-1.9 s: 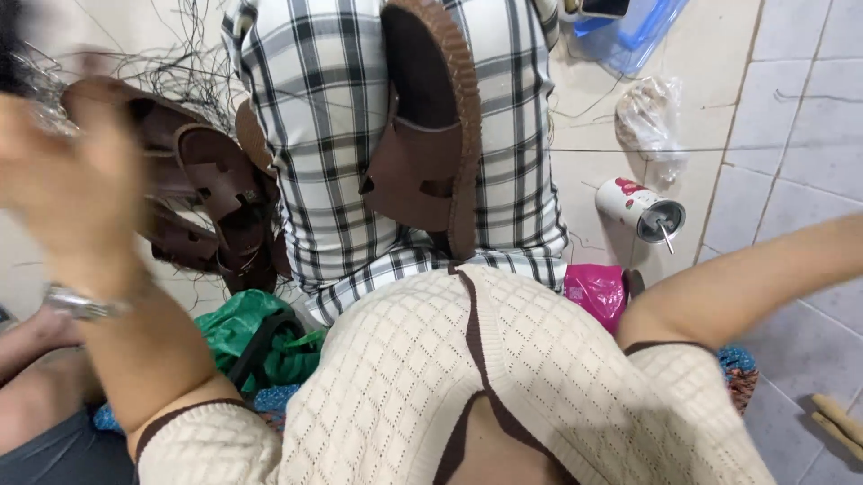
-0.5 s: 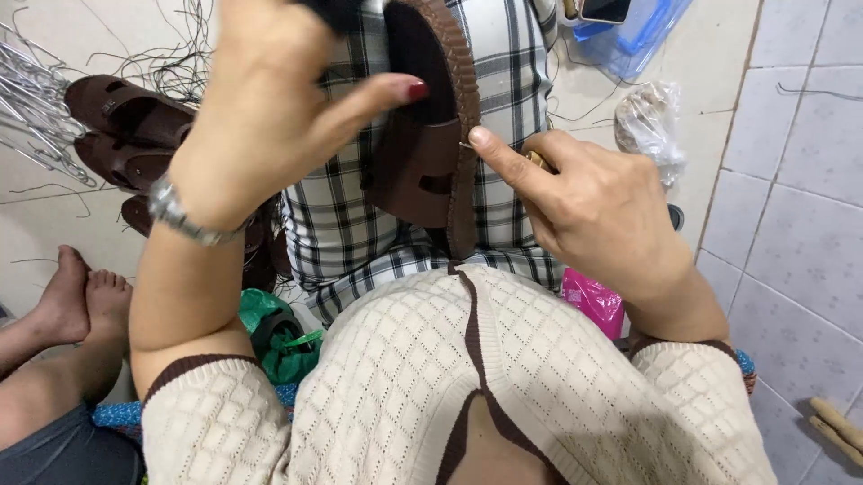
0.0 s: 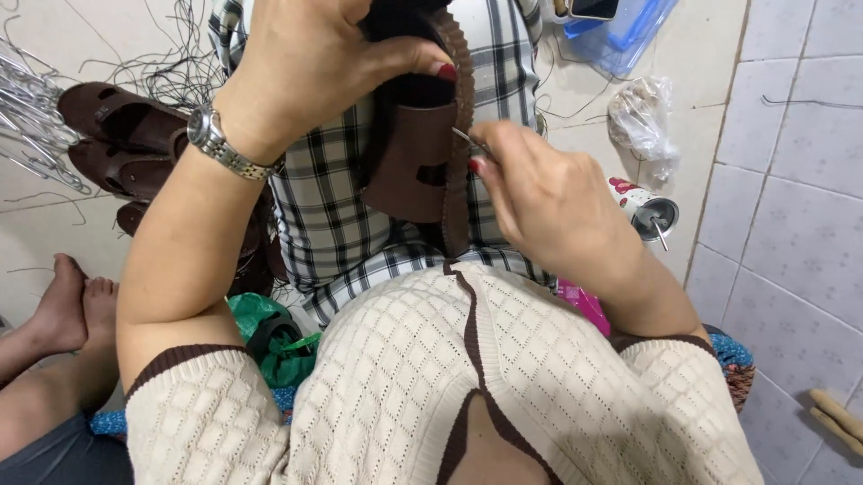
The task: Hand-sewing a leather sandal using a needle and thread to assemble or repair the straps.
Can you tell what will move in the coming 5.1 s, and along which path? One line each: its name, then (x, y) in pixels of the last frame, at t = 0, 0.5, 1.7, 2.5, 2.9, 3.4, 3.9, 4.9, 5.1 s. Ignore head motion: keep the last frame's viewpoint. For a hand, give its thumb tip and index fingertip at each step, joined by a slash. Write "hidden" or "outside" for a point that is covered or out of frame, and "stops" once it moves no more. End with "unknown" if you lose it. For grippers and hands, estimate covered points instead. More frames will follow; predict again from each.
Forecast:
wooden-handled sewing awl: (483, 150) (466, 154) (509, 168) (460, 163) (462, 165) (467, 162) (564, 177) (553, 163) (545, 153)
thin dark sewing thread: hidden hidden (467, 143) hidden hidden (419, 108) (483, 148) (484, 141) (476, 141)
right hand: (482, 156)/(480, 141) (465, 165)/(474, 146) (530, 195)/(511, 152) (451, 170)/(461, 144) (455, 172)/(461, 143) (465, 172)/(466, 138) (512, 182)/(524, 162) (548, 141)/(537, 90) (496, 150)/(494, 145)

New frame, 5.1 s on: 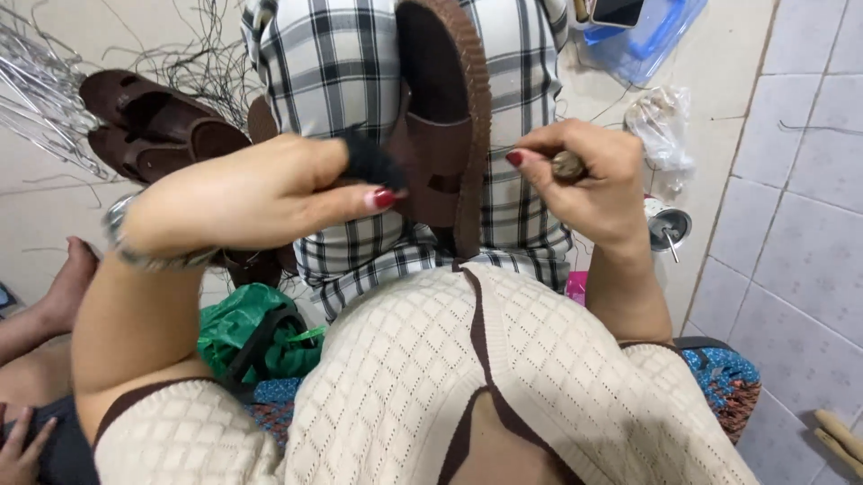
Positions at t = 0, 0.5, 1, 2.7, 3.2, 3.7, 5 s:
wooden-handled sewing awl: (564, 166) (566, 141) (498, 79) (523, 165) (500, 164) (483, 155) (480, 169)
thin dark sewing thread: (496, 151) (495, 147) hidden hidden hidden hidden (445, 141)
left hand: (381, 201)/(333, 210) (310, 62)/(352, 75) (438, 209)/(394, 235) unknown
right hand: (515, 161)/(513, 156) (500, 121)/(513, 125) (473, 75)/(508, 99) (526, 174)/(476, 133) (508, 178)/(488, 143) (472, 155)/(480, 144) (465, 174)/(480, 157)

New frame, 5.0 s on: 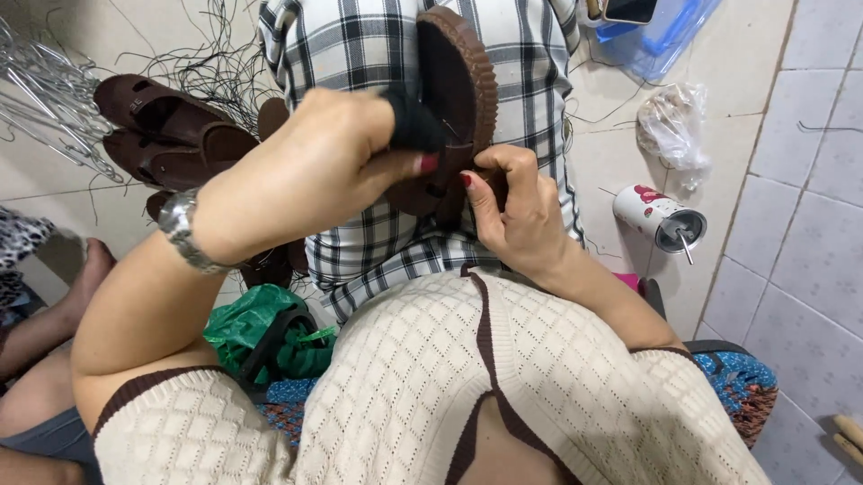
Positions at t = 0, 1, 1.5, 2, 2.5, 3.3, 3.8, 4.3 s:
wooden-handled sewing awl: (488, 171) (569, 208) (618, 241) (844, 158) (526, 198) (520, 169) (539, 171) (489, 163)
thin dark sewing thread: (452, 144) (513, 177) (520, 209) (610, 144) (481, 166) hidden hidden hidden
left hand: (423, 162)/(380, 166) (421, 138)/(415, 110) (414, 144)/(414, 117) (85, 90)/(49, 65) (375, 142)/(329, 172) unknown
right hand: (472, 177)/(488, 160) (566, 232)/(543, 205) (599, 263)/(580, 265) (836, 188)/(831, 196) (491, 170)/(496, 186) (523, 175)/(501, 148) (555, 181)/(492, 135) (480, 167)/(496, 139)

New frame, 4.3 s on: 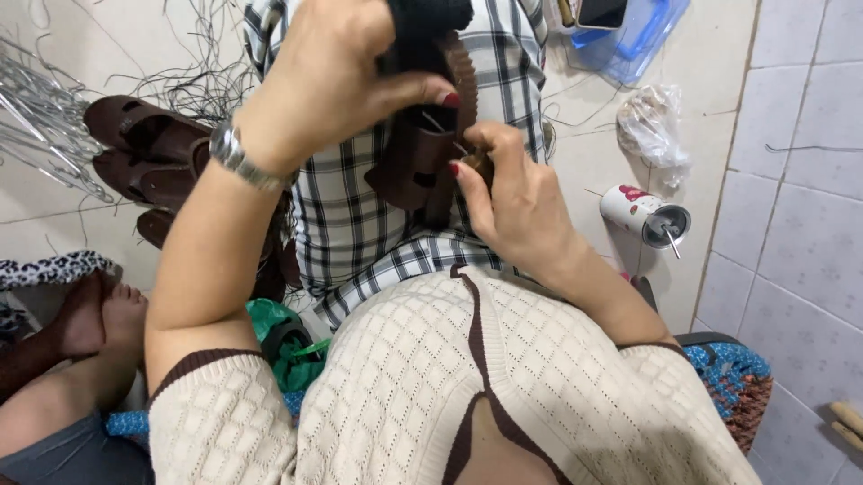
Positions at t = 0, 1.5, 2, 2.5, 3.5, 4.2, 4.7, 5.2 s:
brown leather sandal: (426, 127) (425, 116) (425, 116) (425, 116) (425, 116) (424, 117) (421, 106) (421, 106)
wooden-handled sewing awl: (472, 156) (505, 166) (514, 166) (522, 166) (526, 151) (500, 147) (473, 146) (478, 144)
thin dark sewing thread: hidden (471, 148) (599, 125) (475, 142) hidden hidden hidden hidden
left hand: (452, 89)/(429, 21) (386, 104)/(392, 75) (125, 49)/(111, 61) (373, 170)/(325, 194) (416, 89)/(330, 65) (466, 68)/(380, 36) (390, 85)/(302, 77) (348, 90)/(301, 89)
right hand: (463, 161)/(477, 132) (497, 155)/(497, 149) unknown

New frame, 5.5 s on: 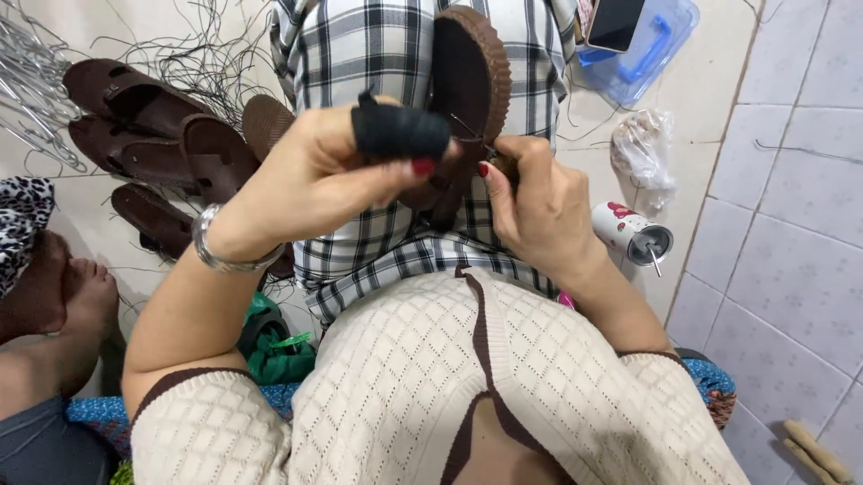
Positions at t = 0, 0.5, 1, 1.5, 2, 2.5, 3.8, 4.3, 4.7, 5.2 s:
wooden-handled sewing awl: (496, 158) (500, 164) (561, 203) (588, 184) (566, 193) hidden (534, 168) (538, 179) (501, 158) (485, 161)
thin dark sewing thread: (456, 135) (455, 124) (512, 168) (504, 169) (509, 164) (614, 146) hidden hidden hidden hidden
left hand: (421, 167)/(446, 146) (435, 130)/(420, 122) (429, 137)/(435, 108) (418, 134)/(426, 101) (428, 138)/(425, 105) (105, 47)/(74, 91) unknown
right hand: (493, 165)/(507, 145) (497, 164)/(505, 151) (562, 216)/(540, 172) (539, 200)/(552, 201) (549, 171)/(531, 166) (817, 125)/(837, 89) (534, 170)/(497, 141) (545, 191)/(504, 128) (490, 160)/(514, 115) (476, 173)/(488, 141)

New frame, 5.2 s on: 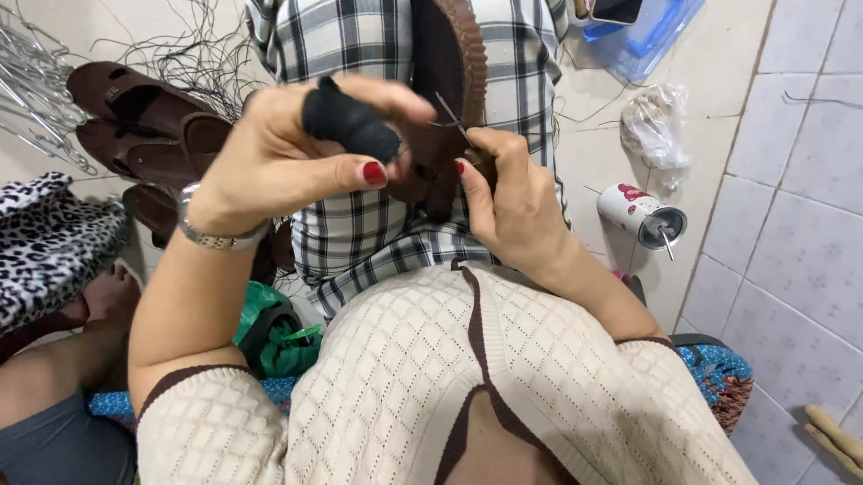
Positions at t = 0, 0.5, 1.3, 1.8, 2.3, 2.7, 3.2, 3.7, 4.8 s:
wooden-handled sewing awl: (477, 158) (492, 159) (572, 199) (503, 174) (847, 144) (533, 173) (546, 118) (506, 103) (533, 184)
thin dark sewing thread: hidden (447, 131) (501, 161) (486, 140) (606, 132) (475, 156) hidden hidden (350, 119)
left hand: (389, 167)/(393, 155) (423, 139)/(410, 134) (386, 95)/(380, 76) (396, 113)/(374, 89) (344, 130)/(332, 96) (403, 152)/(441, 162) (408, 85)/(386, 120) (389, 80)/(380, 115) (272, 154)/(291, 131)
right hand: (469, 170)/(479, 137) (489, 173)/(493, 137) (514, 175)/(531, 149) (524, 142)/(497, 136) (768, 109)/(788, 63) (489, 156)/(496, 164) (496, 97)/(528, 33) (490, 83)/outside (472, 189)/(474, 135)

